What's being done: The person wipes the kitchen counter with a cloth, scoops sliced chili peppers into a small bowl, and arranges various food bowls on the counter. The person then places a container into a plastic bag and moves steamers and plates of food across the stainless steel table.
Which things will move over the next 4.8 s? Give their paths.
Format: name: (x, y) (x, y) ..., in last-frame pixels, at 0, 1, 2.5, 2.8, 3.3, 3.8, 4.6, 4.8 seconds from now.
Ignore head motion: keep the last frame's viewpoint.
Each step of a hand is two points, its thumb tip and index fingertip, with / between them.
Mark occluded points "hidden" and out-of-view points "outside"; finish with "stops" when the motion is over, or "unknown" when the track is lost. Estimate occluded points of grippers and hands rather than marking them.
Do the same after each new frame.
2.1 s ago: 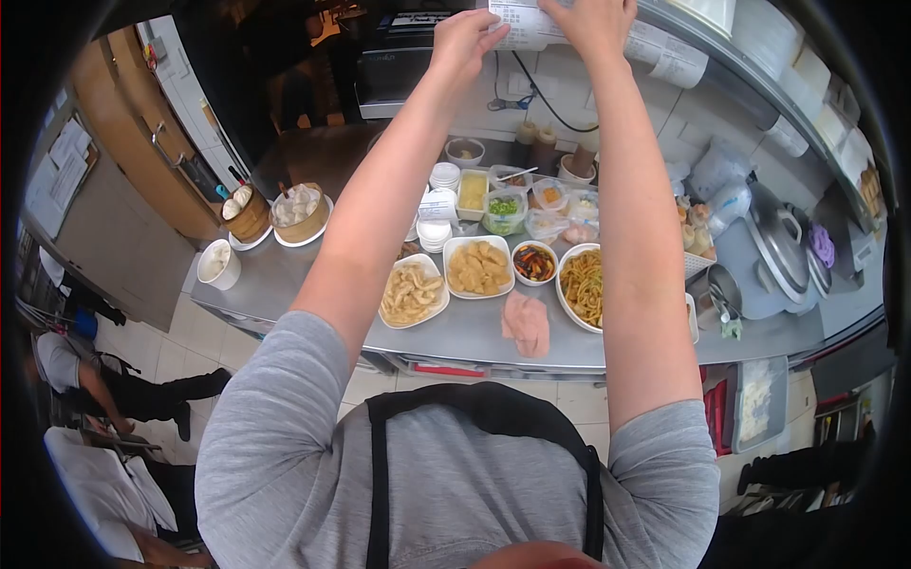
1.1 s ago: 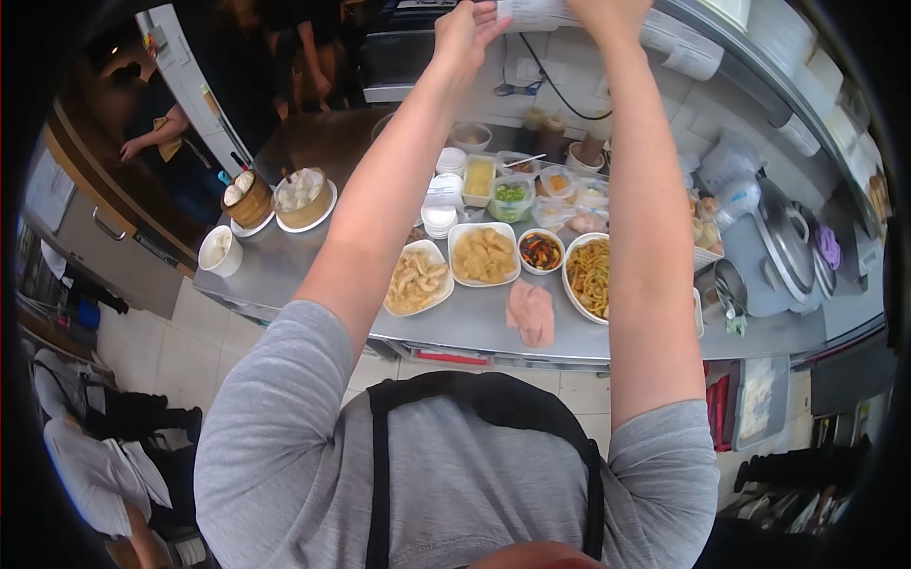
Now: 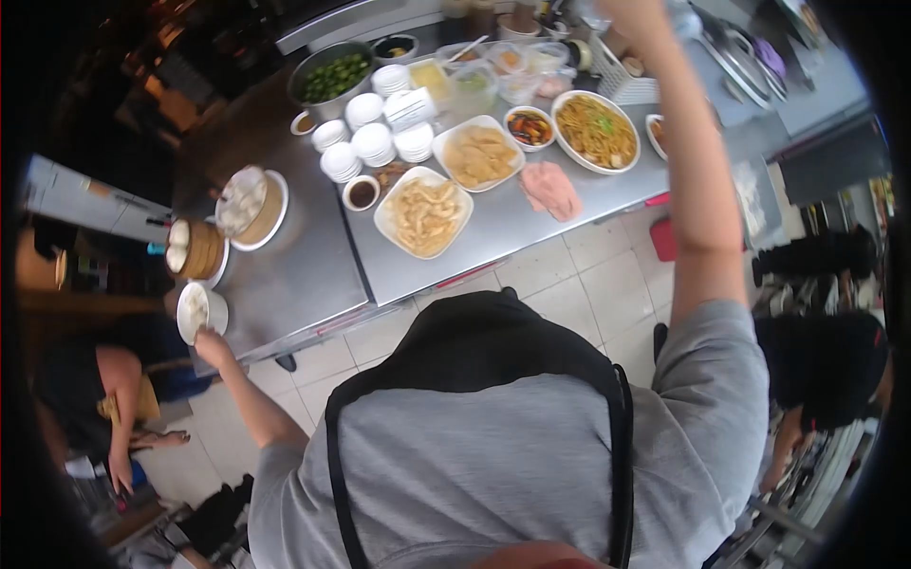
white takeaway tub of dumplings: (201, 312) (576, 182) (572, 170) (572, 170) (572, 170) (572, 170) (579, 184) (581, 181)
round translucent plastic lid: hidden hidden hidden hidden hidden (695, 37) (612, 173) (609, 169)
pink wiping cloth: (549, 189) (640, 173) (642, 147) stops
left hand: (210, 325)/(207, 324) (552, 215)/(558, 206) unknown
right hand: outside (640, 173)/(640, 154) unknown

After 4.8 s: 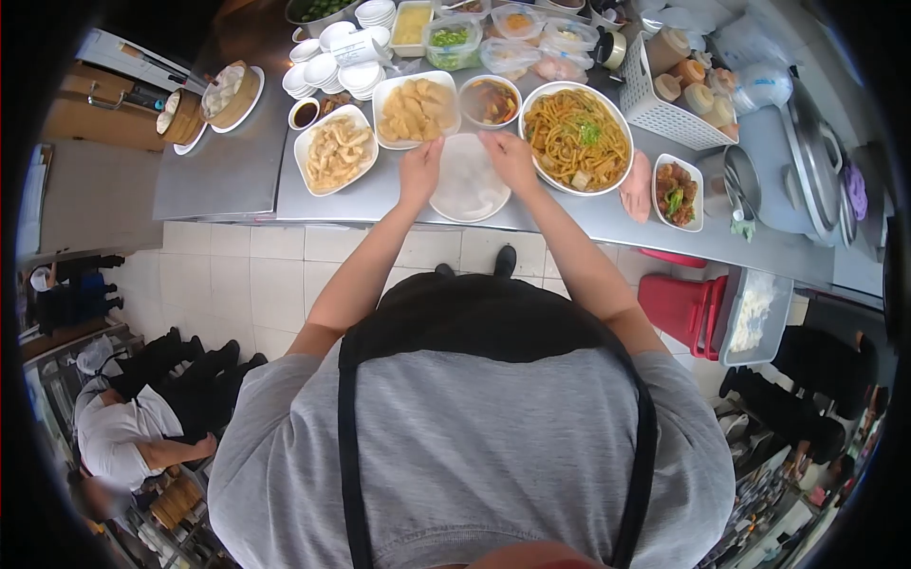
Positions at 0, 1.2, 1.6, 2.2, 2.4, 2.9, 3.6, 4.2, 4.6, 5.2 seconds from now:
white takeaway tub of dumplings: (468, 179) (571, 126) (571, 126) (489, 192) (480, 188) (484, 177) stops
round translucent plastic lid: (468, 176) (570, 125) (570, 125) (489, 191) (479, 185) (481, 175) stops
pink wiping cloth: (636, 186) (636, 186) (636, 186) (636, 186) (636, 186) (636, 186) (623, 203) (634, 196) stops
clear plastic takeaway bag: hidden hidden hidden hidden hidden hidden hidden hidden (404, 241) (397, 279)
tray of plastic bags: (429, 217) (429, 217) (429, 217) (429, 217) (429, 217) (429, 217) (429, 217) (420, 217) (412, 240) (413, 246)
left hand: (441, 135)/(440, 145) (619, 72)/(615, 79) (588, 63)/(580, 44) (446, 166)/(438, 154) (442, 170)/(435, 161) (406, 203)/(404, 202) (365, 377)/(366, 378) (413, 349)/(411, 348) (410, 353)/(409, 353) (403, 326)/(401, 327)
right hand: (482, 133)/(486, 136) (633, 195)/(624, 194) (605, 197)/(598, 201) (515, 217)/(511, 209) (510, 206)/(514, 193) (527, 270)/(529, 264) (597, 195)/(604, 192) (423, 234)/(421, 229) (419, 241)/(417, 239) (407, 295)/(410, 295)

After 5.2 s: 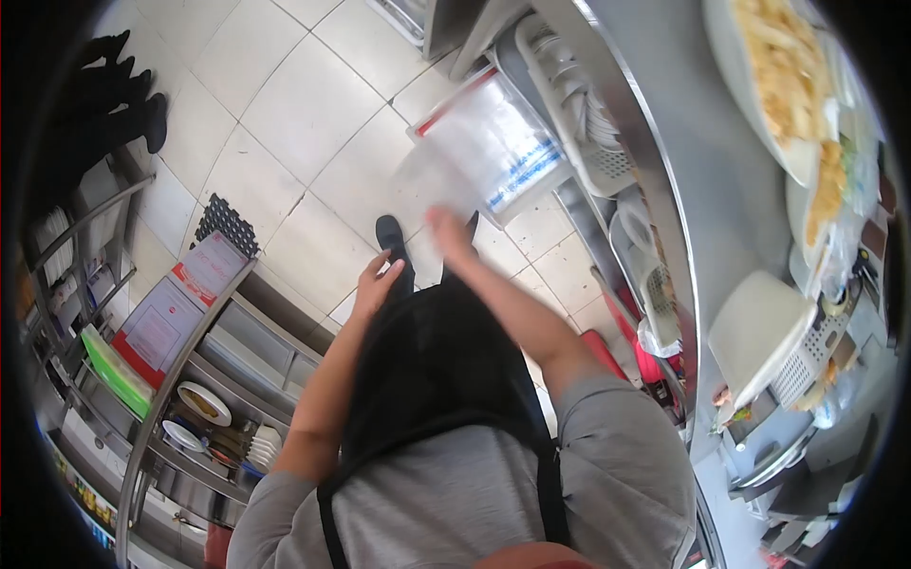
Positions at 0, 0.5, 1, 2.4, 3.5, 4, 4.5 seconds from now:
clear plastic takeaway bag: (434, 178) (447, 435) (540, 540) (772, 533) hidden (748, 547) (797, 462)
left hand: (398, 260)/(388, 249) (386, 485)/(400, 472) (527, 557)/(531, 527) outside/(757, 555) unknown
right hand: (432, 213)/(432, 213) (537, 423)/(540, 398) (508, 463)/(501, 455) (739, 528)/(746, 518) (737, 503)/(738, 480) (761, 395)/(761, 374) unknown

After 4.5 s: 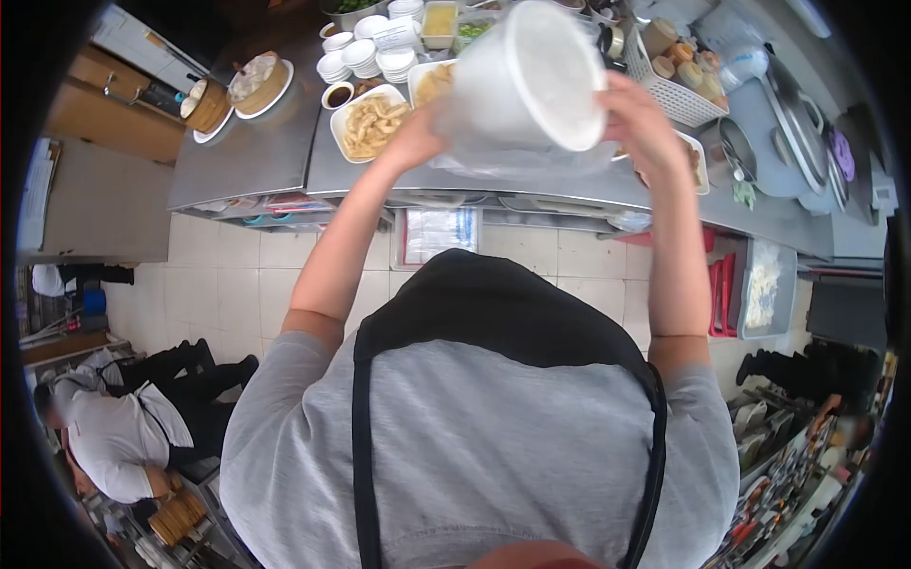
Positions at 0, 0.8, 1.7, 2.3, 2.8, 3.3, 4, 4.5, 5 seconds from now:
white takeaway tub of dumplings: (527, 80) (507, 147) (506, 135) (507, 143) (507, 145) (311, 92) (265, 70) (273, 64) (273, 64)
round translucent plastic lid: (558, 74) (506, 144) (507, 133) (505, 138) (421, 106) (304, 79) hidden hidden (275, 57)
clear plastic takeaway bag: (512, 142) (500, 152) (486, 152) (494, 148) (505, 142) (286, 68) (258, 70) stops
printed paper receipt: (396, 34) (396, 34) outside (445, 143) (337, 110) (208, 90) (232, 82) (240, 79) (240, 79)
left hand: (450, 140)/(457, 97) (437, 150)/(454, 108) (407, 130)/(407, 134) (392, 98)/(394, 99) (525, 104)/(533, 63) outside (237, 24)/(238, 23) (178, 121)/(190, 95) (163, 299)/(134, 279)
right hand: (598, 89)/(580, 77) (548, 128)/(560, 131) outside (494, 129)/(496, 112) (538, 96)/(529, 84) (555, 22)/(553, 15) (462, 101)/(464, 95) (448, 93)/(448, 83) (482, 115)/(483, 105)

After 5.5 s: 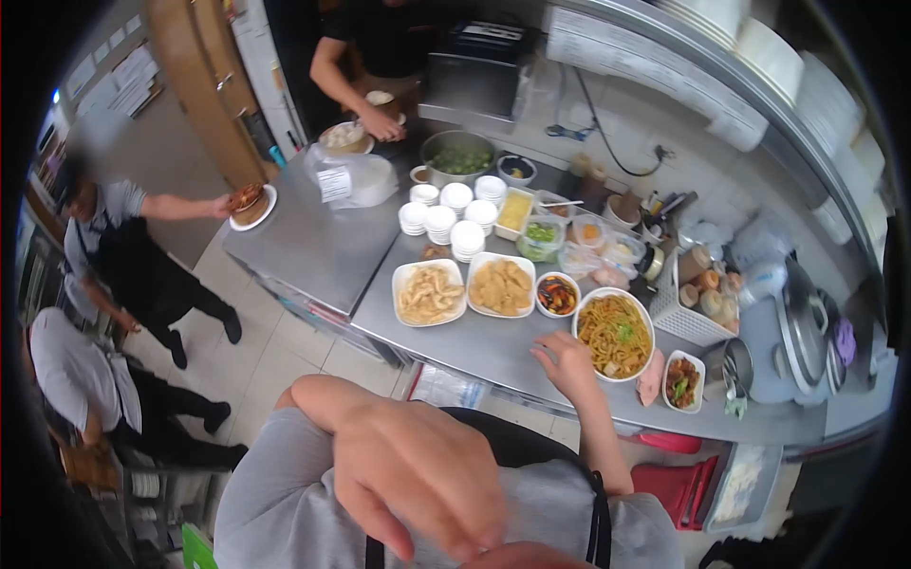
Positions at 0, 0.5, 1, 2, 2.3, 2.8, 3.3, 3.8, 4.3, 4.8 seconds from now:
white takeaway tub of dumplings: (364, 181) (364, 181) (364, 181) (364, 181) (364, 181) (364, 184) (371, 190) (387, 189) stops
round translucent plastic lid: (367, 175) (367, 175) (367, 175) (367, 175) (367, 175) (368, 177) (375, 183) (392, 185) stops
clear plastic takeaway bag: (353, 175) (353, 175) (353, 175) (353, 175) (353, 175) (354, 185) (360, 191) (375, 193) (372, 191) (374, 199)
printed paper receipt: (335, 184) (335, 184) (335, 184) (335, 184) (335, 184) (344, 206) (353, 217) (363, 218) (373, 219) (383, 220)
bamboo steamer of chicken feet on white plate: (251, 205) (251, 205) (251, 205) (251, 205) (251, 205) (238, 196) (238, 187) (276, 176) (293, 168) (296, 170)
right hand: (540, 350)/(543, 341) (538, 355)/(541, 346) (518, 358)/(519, 349) (287, 209)/(283, 202) (286, 156)/(283, 130) (338, 193)/(331, 184) (342, 201)/(336, 193) (350, 208)/(349, 200) (342, 218)/(341, 206) (323, 245)/(327, 229)

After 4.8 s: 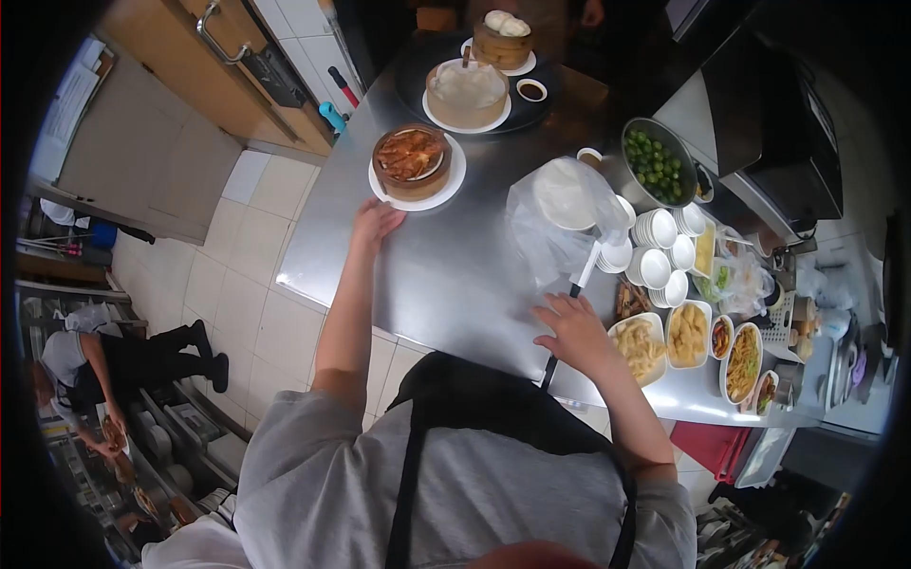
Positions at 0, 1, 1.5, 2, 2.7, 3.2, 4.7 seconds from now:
metal serving utensil: hidden hidden hidden hidden (791, 383) (790, 401) (470, 144)
left hand: (389, 199)/(385, 191) (402, 204)/(394, 189) (402, 208)/(399, 199) (427, 261)/(426, 258) (439, 343)/(432, 342) (460, 350)/(451, 346) (405, 242)/(408, 243)
right hand: (542, 337)/(538, 307) (599, 359)/(605, 333) (711, 397)/(721, 386) (776, 389)/(779, 386) (797, 387)/(798, 385) (805, 385)/(807, 382) (501, 134)/(495, 132)

